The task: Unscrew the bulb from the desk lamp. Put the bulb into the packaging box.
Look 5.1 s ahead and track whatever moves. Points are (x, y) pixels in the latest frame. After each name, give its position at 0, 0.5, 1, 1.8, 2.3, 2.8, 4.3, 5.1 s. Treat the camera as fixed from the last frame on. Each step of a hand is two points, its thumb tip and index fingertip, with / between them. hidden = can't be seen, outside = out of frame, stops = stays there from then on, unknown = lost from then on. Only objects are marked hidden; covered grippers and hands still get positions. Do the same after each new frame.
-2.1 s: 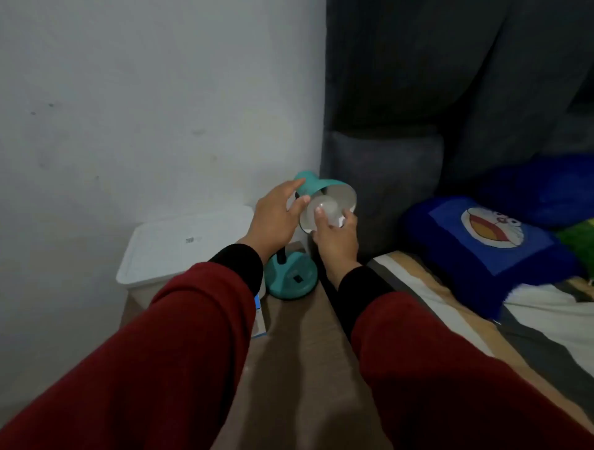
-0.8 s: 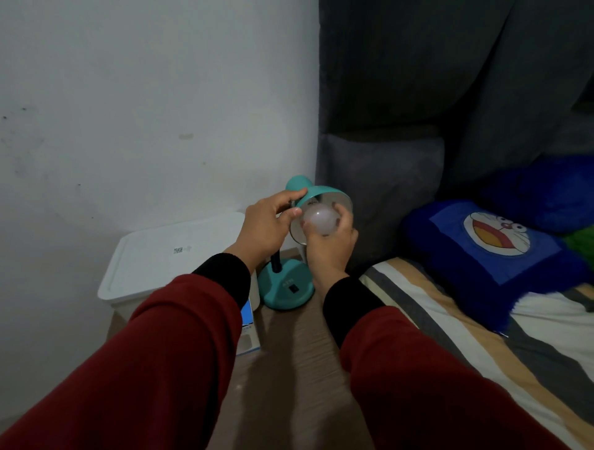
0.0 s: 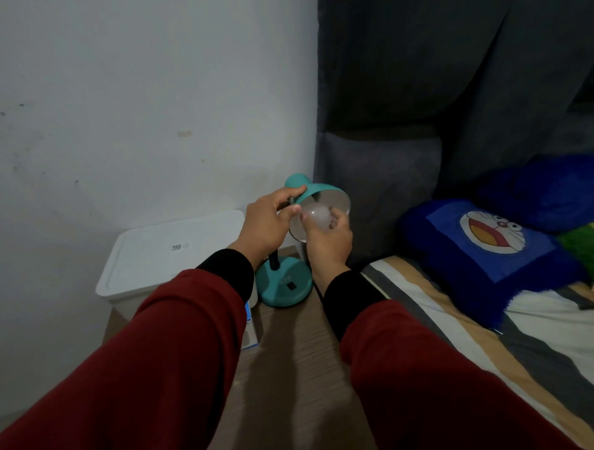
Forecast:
white light bulb: (317, 215) (319, 216) (318, 217) (321, 215) (327, 222) (326, 249) (276, 325) (285, 318)
blue and white bulb packaging box: (250, 328) (250, 328) (250, 328) (250, 328) (250, 328) (250, 328) (232, 322) (231, 331)
left hand: (296, 205)/(302, 186) (298, 208)/(305, 188) (298, 207)/(305, 187) (298, 208)/(305, 188) (297, 207)/(304, 188) (259, 263)/(249, 235) (219, 323)/(214, 308) (224, 323)/(204, 271)
right hand: (303, 212)/(326, 210) (301, 206)/(326, 210) (306, 208)/(336, 206) (305, 219)/(335, 200) (306, 226)/(334, 212) (313, 270)/(325, 236) (253, 327)/(259, 301) (231, 302)/(230, 273)

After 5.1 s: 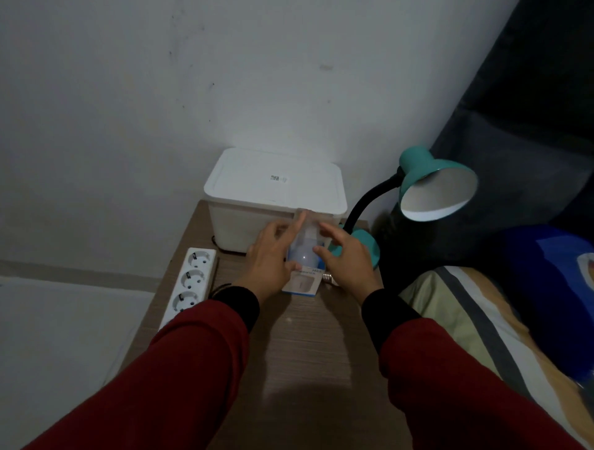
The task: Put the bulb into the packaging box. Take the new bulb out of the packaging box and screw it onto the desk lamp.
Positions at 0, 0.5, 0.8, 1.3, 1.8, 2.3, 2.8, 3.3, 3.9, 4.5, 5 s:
white light bulb: (304, 254) (303, 253) (314, 247) (351, 250) (363, 252) (368, 252) (462, 227) (442, 200) (438, 188) (436, 191) (432, 195)
left hand: (300, 263)/(301, 208) (303, 265)/(300, 202) (303, 265)/(301, 203) (302, 261)/(307, 211) (304, 259)/(306, 243) (300, 266)/(308, 249) (408, 183)/(409, 159) (425, 173)/(442, 158) (425, 172)/(438, 157) (422, 172)/(436, 159) (414, 172)/(431, 158)
right hand: (315, 247)/(319, 221) (297, 261)/(307, 240) (307, 252)/(321, 222) (366, 228)/(359, 222) (368, 233)/(373, 232) (366, 239)/(369, 232) (437, 227)/(466, 212) (425, 190)/(448, 186) (420, 191)/(444, 188) (424, 190)/(438, 194) (423, 182)/(436, 201)

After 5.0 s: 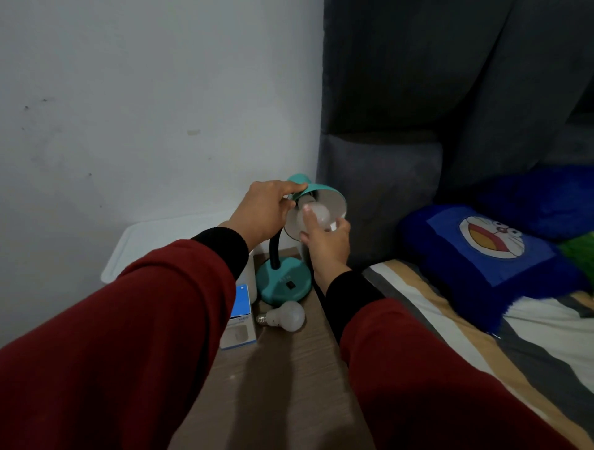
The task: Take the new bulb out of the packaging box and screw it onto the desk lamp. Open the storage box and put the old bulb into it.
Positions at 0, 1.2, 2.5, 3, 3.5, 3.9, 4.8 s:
left hand: (288, 201)/(300, 185) (285, 202)/(298, 186) (286, 202)/(300, 185) (287, 201)/(297, 168) (225, 256)/(215, 238) (144, 288)/(131, 274) (146, 280)/(127, 266)
right hand: (299, 207)/(326, 216) (305, 211)/(314, 224) (309, 207)/(319, 220) (290, 203)/(317, 218) (287, 251)/(306, 257) (245, 286)/(262, 271) (210, 268)/(226, 240)

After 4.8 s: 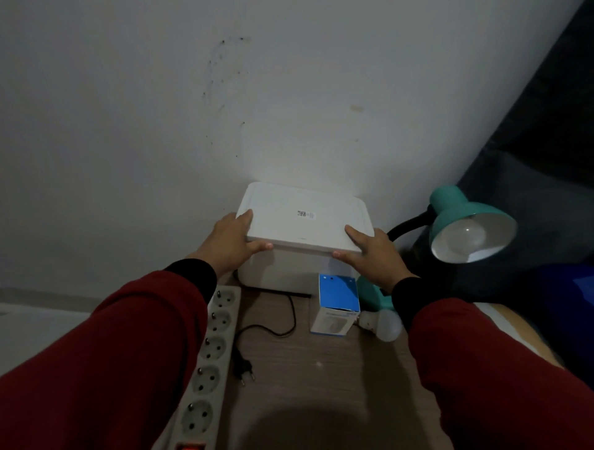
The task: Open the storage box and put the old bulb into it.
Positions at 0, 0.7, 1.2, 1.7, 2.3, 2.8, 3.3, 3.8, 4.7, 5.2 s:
white light bulb: (383, 324) (383, 324) (383, 324) (383, 324) (383, 324) (383, 324) (383, 324) (383, 324) (375, 322) (396, 315)
white storage box lid: (304, 216) (304, 216) (306, 212) (306, 206) (312, 207) (324, 330) (317, 391) (311, 389) (304, 400) (304, 400)
left hand: (271, 243)/(252, 223) (272, 248)/(252, 219) (272, 249)/(250, 208) (275, 218)/(249, 197) (275, 248)/(239, 213) outside/(236, 399) outside outside (288, 326)/(266, 318) (290, 323)/(266, 302)
right hand: (333, 253)/(348, 228) (336, 255)/(354, 231) (342, 246)/(357, 224) (344, 237)/(359, 218) (352, 266)/(380, 233) outside/(421, 386) outside outside (363, 340)/(376, 300) (386, 329)/(397, 300)

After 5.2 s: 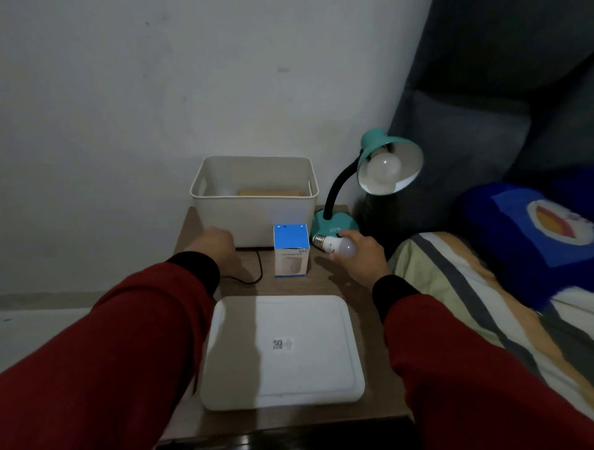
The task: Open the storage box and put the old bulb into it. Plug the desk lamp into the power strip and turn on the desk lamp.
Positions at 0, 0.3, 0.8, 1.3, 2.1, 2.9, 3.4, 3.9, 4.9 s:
white light bulb: (338, 246) (332, 200) (279, 168) (273, 189) (277, 186) (277, 186) (277, 186) (277, 186) hidden
white storage box lid: (281, 347) (281, 347) (281, 347) (281, 347) (281, 347) (284, 324) (287, 315) (272, 231) (260, 177)
left hand: (245, 262)/(225, 250) (227, 205)/(214, 194) (227, 170)/(222, 167) (237, 191)/(229, 187) (218, 192)/(210, 187) (259, 379)/(228, 334) (265, 378)/(228, 338) (238, 276)/(210, 261) (231, 176)/(213, 181)
right hand: (329, 257)/(339, 235) (321, 212)/(332, 189) (273, 178)/(280, 164) (269, 200)/(274, 184) (292, 201)/(306, 187) (311, 384)/(335, 335) (327, 369)/(351, 330) (309, 276)/(338, 247) (286, 183)/(307, 188)

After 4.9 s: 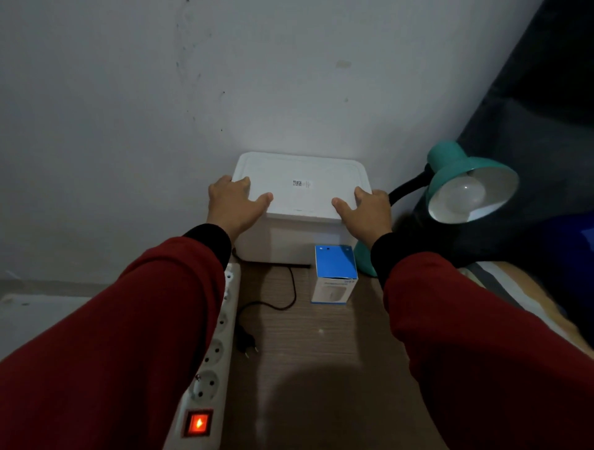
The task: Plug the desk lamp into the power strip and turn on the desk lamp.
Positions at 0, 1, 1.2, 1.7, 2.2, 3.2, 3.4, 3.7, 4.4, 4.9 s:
black lamp plug with cord: (245, 341) (245, 341) (245, 341) (245, 341) (242, 345) (223, 356) (209, 360) (201, 361) (202, 365) (204, 366)
left hand: (274, 190)/(249, 190) (257, 187)/(240, 187) (249, 192)/(230, 199) (206, 246)/(189, 242) (200, 356)/(199, 331) (191, 386)/(190, 349) (190, 382)/(190, 347) (190, 380)/(189, 347) (193, 378)/(194, 346) (169, 364)/(161, 352)
right hand: (334, 198)/(356, 202) (337, 198)/(353, 194) (350, 204)/(361, 204) (315, 245)/(326, 241) (239, 336)/(251, 317) (233, 345)/(224, 305) (215, 348)/(218, 328) (207, 348)/(210, 334) (214, 355)/(208, 343) (246, 370)/(263, 344)

